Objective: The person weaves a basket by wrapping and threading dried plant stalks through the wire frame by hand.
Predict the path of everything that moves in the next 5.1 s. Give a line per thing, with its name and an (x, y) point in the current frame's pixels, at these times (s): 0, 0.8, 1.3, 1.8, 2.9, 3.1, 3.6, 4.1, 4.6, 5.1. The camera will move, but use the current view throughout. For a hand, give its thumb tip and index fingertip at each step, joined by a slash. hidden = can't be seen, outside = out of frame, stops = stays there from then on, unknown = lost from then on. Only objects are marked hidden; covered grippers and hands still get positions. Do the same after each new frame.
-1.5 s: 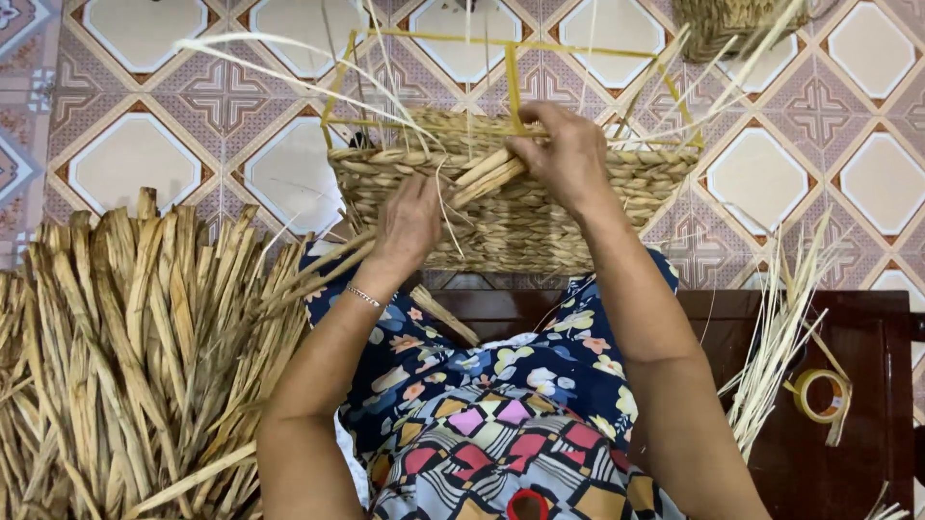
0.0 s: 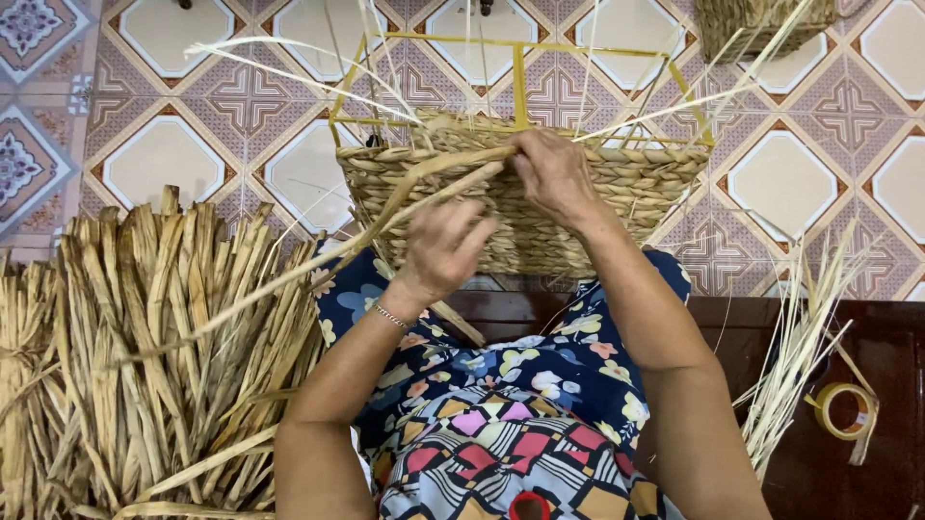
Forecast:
long dried plant stalk: (311, 267) (406, 270) (475, 190) (446, 225) (303, 256) (349, 277) (393, 202) (332, 198) (343, 190) (340, 186)
dried plant stalk: (397, 195) (390, 184) (383, 195) (458, 166) (361, 195) (342, 260) (476, 221) (464, 228) (466, 207) (352, 199)
left hand: (479, 212)/(488, 205) (482, 202)/(499, 191) (454, 165)/(454, 139) (444, 180)/(446, 181) (459, 169)/(471, 149) (475, 115)/(465, 122) (441, 182)/(464, 180) (428, 182)/(408, 157) (452, 180)/(438, 171) (448, 175)/(451, 161)
right hand: (513, 156)/(513, 143) (501, 141)/(507, 131) (493, 151)/(499, 150) (504, 135)/(510, 142) (504, 149)/(499, 136) (502, 151)/(497, 142) (485, 147)/(484, 138) (475, 162)/(476, 155) (490, 129)/(500, 130) (477, 170)/(467, 142)

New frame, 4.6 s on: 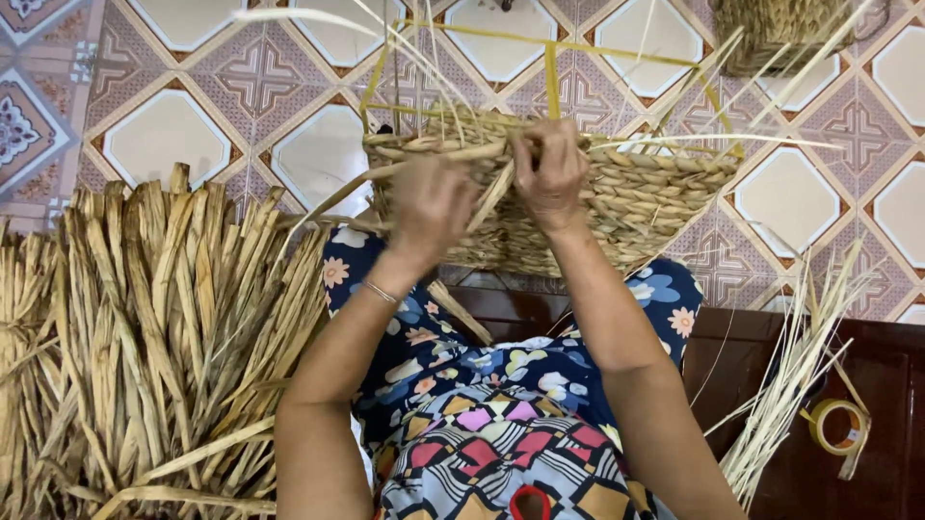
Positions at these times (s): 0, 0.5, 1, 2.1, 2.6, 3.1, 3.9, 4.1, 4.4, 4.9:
long dried plant stalk: (361, 181) (361, 176) (364, 235) (461, 190) (468, 178) (435, 149) (272, 110) (286, 114) (353, 150) (353, 129)
dried plant stalk: (484, 205) (371, 190) (355, 196) (357, 172) (353, 184) (468, 188) (362, 180) (360, 179) (443, 185) (457, 182)
left hand: (472, 178)/(460, 168) (469, 172)/(473, 158) (481, 138)/(463, 101) (458, 160)/(452, 144) (456, 157)/(441, 145) (419, 150)/(420, 146) (474, 182)/(479, 176) (480, 190)/(478, 183) (428, 153)/(422, 138) (445, 197)/(433, 180)
right hand: (513, 129)/(524, 130) (499, 169)/(492, 140) (505, 156)/(505, 138) (489, 143)/(492, 142) (497, 126)/(515, 127) (482, 157)/(480, 133) (486, 138)/(486, 137) (483, 144)/(480, 144) (480, 153)/(480, 146) (478, 131)/(482, 129)

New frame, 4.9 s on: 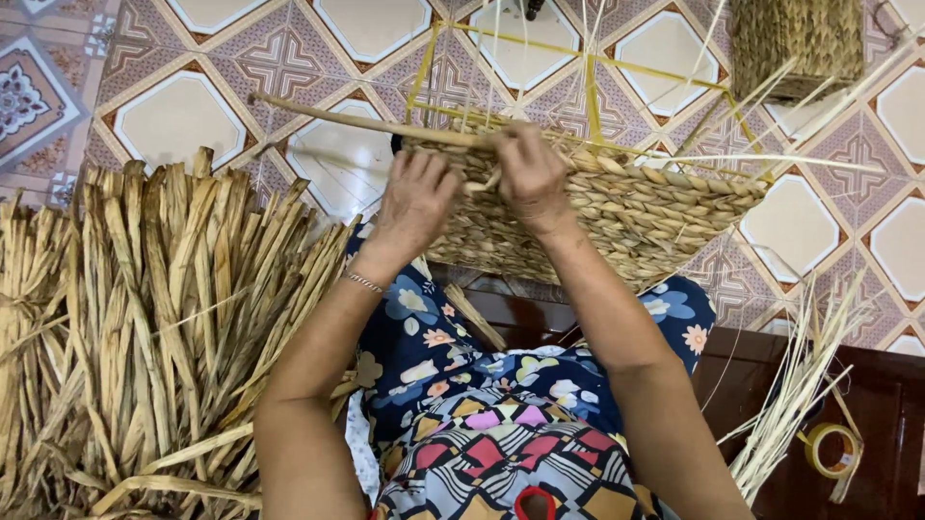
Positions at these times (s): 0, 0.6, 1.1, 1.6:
long dried plant stalk: (376, 126) (387, 66) (256, 94) (430, 154)
dried plant stalk: (474, 186) (362, 145) (429, 150) (440, 193)
left hand: (461, 200)/(450, 182) (469, 159)/(473, 135) (452, 164)/(466, 166) (427, 160)/(417, 149)
right hand: (498, 137)/(503, 136) (499, 155)/(500, 149) (488, 146)/(489, 137) (489, 148)/(492, 152)

